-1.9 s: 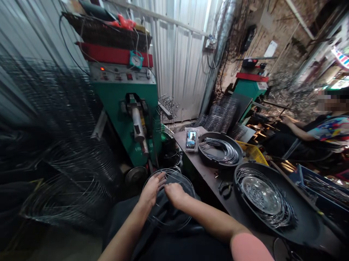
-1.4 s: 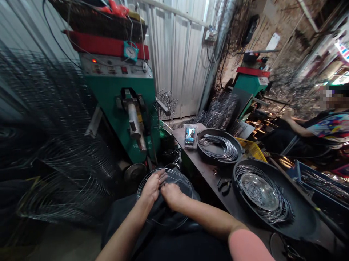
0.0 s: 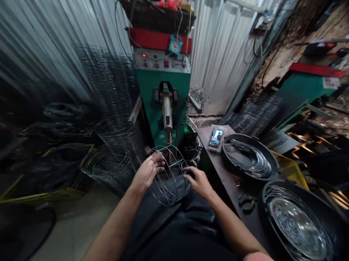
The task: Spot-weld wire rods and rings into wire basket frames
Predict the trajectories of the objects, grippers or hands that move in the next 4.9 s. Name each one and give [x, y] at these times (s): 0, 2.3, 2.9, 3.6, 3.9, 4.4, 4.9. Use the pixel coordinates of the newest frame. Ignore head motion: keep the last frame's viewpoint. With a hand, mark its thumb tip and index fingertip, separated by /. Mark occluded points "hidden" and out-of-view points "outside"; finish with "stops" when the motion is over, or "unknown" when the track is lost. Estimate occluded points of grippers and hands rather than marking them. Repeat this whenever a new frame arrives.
round wire basket frame: [168, 175] [171, 175] [170, 175] [163, 171] [157, 162] [161, 162] [162, 156]
U-shaped wire rod: hidden hidden hidden [249, 138] [215, 143] [178, 148] [177, 145]
left hand: [162, 153]/[162, 155] [172, 173]/[166, 171] [173, 173]/[166, 173] [162, 166]/[159, 167] [157, 157]/[153, 158] [162, 154]/[160, 156] [162, 149]/[161, 152]
right hand: [185, 173]/[184, 169] [245, 172]/[246, 167] [241, 165]/[240, 166] [270, 141]/[267, 143] [220, 143]/[216, 141] [179, 148]/[177, 148] [180, 144]/[178, 145]

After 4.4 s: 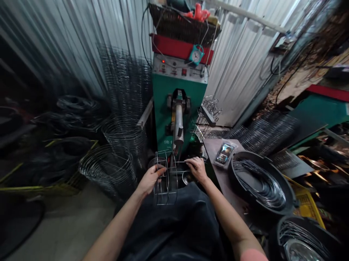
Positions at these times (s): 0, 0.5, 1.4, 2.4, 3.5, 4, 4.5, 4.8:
round wire basket frame: [165, 178] [167, 170] [168, 169] [169, 172] stops
U-shaped wire rod: [184, 162] [184, 159] [183, 154] [193, 154] stops
U-shaped wire rod: hidden hidden hidden hidden hidden [252, 172] [255, 156] [211, 165]
left hand: [167, 168]/[165, 170] [169, 162]/[166, 165] [170, 158]/[166, 159] [169, 160]/[166, 161] [169, 162]/[165, 162] [168, 163]/[164, 163] unknown
right hand: [186, 162]/[184, 162] [187, 158]/[185, 158] [186, 154]/[185, 155] unknown

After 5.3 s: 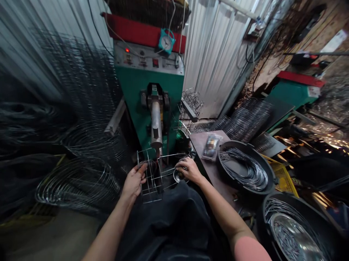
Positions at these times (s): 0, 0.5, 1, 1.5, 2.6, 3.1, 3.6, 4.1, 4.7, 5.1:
round wire basket frame: [149, 175] [150, 175] [150, 171] [149, 170] [150, 170] [148, 186] [150, 205] [146, 204] [146, 191] [149, 189]
U-shaped wire rod: [174, 154] [168, 156] [167, 153] [167, 150] [167, 151] [178, 159] [186, 163] [180, 235] [167, 187] [166, 182]
U-shaped wire rod: [172, 169] [170, 163] [169, 160] [168, 156] [167, 156] [179, 163] [187, 169] [179, 229] [166, 179] [166, 176]
left hand: [149, 165]/[146, 166] [149, 165]/[146, 166] [149, 162]/[146, 163] [148, 157]/[145, 159] [149, 156]/[146, 158] [145, 176]/[142, 177] [138, 252]/[141, 220] [148, 242]/[145, 222] [145, 182]/[140, 183] [148, 180]/[141, 179]
right hand: [176, 167]/[175, 166] [175, 162]/[173, 162] [174, 158]/[172, 159] [173, 155]/[171, 156] [172, 155]/[171, 155] [158, 213]/[156, 202] [165, 180]/[160, 185] unknown

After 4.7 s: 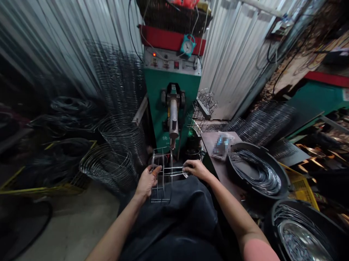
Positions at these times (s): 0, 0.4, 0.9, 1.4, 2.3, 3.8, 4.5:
round wire basket frame: [161, 175] [164, 173] [163, 164] [165, 162] [166, 165] [165, 160] [165, 161]
U-shaped wire rod: [179, 174] [179, 170] [178, 162] [180, 158] [180, 162] [181, 147] [179, 148]
U-shaped wire rod: [179, 167] [179, 165] [178, 154] [179, 149] [179, 149] [180, 142] [179, 143]
left hand: [162, 166]/[157, 168] [164, 165]/[158, 164] [164, 157]/[157, 155] [164, 151]/[160, 152] [165, 150]/[160, 153] [164, 148]/[159, 148] [164, 147]/[160, 148]
right hand: [183, 169]/[182, 169] [181, 165]/[180, 165] [181, 154]/[180, 155] [181, 150]/[180, 151] [182, 153]/[183, 154] [182, 146]/[182, 148] [182, 146]/[182, 149]

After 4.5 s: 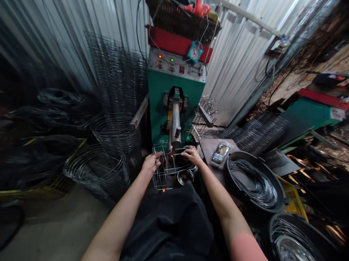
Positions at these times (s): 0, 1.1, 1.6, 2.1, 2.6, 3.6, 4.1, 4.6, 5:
round wire basket frame: [163, 167] [164, 216] [163, 240] [162, 243] [161, 242] [168, 238] [168, 235] [165, 232] [162, 233]
U-shaped wire rod: [179, 154] [188, 174] [177, 153] [170, 163] [170, 162] [172, 156] stops
U-shaped wire rod: [179, 149] [187, 180] [178, 155] [172, 164] [171, 163] [173, 157] stops
right hand: [181, 153]/[181, 155] [190, 176]/[188, 174] [186, 159]/[186, 159] [183, 167]/[181, 166] [179, 165]/[176, 165] [180, 160]/[176, 158] stops

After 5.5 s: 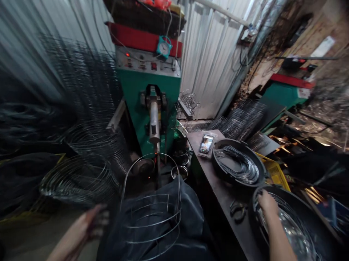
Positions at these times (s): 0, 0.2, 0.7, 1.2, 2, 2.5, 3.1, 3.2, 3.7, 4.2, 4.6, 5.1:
round wire basket frame: [151, 225] [151, 223] [149, 223] [140, 224] [139, 192] [137, 186] [136, 183] [136, 182] [137, 181] stops
U-shaped wire rod: [153, 154] [155, 153] [156, 153] [161, 169] [163, 160] [161, 155] [160, 153] [160, 153] [160, 152] [158, 152] [161, 152] [160, 155]
U-shaped wire rod: [154, 154] [157, 154] [158, 154] [165, 179] [164, 167] [161, 163] [159, 161] [159, 161] [158, 161] [159, 161] [162, 159] [162, 161]
small bent wire piece: hidden hidden hidden [269, 213] [165, 164] [161, 159] [159, 156] [159, 156] [159, 154] [159, 154] hidden hidden
left hand: [103, 194]/[108, 189] [115, 236]/[127, 224] [124, 232]/[125, 232] [131, 230]/[126, 228] [138, 199]/[134, 200] [134, 193]/[132, 193] [134, 187]/[131, 188] [134, 187]/[131, 188] [134, 184]/[131, 184] [136, 178]/[131, 180] stops
right hand: [255, 195]/[254, 192] [267, 222]/[264, 221] [272, 234]/[269, 233] [260, 206]/[256, 205] [164, 164]/[166, 169] [162, 158]/[163, 163] [160, 156]/[160, 161] [160, 156]/[161, 161] [160, 155]/[160, 159] [160, 152]/[160, 157] [162, 150]/[163, 150] [163, 152]/[163, 151]

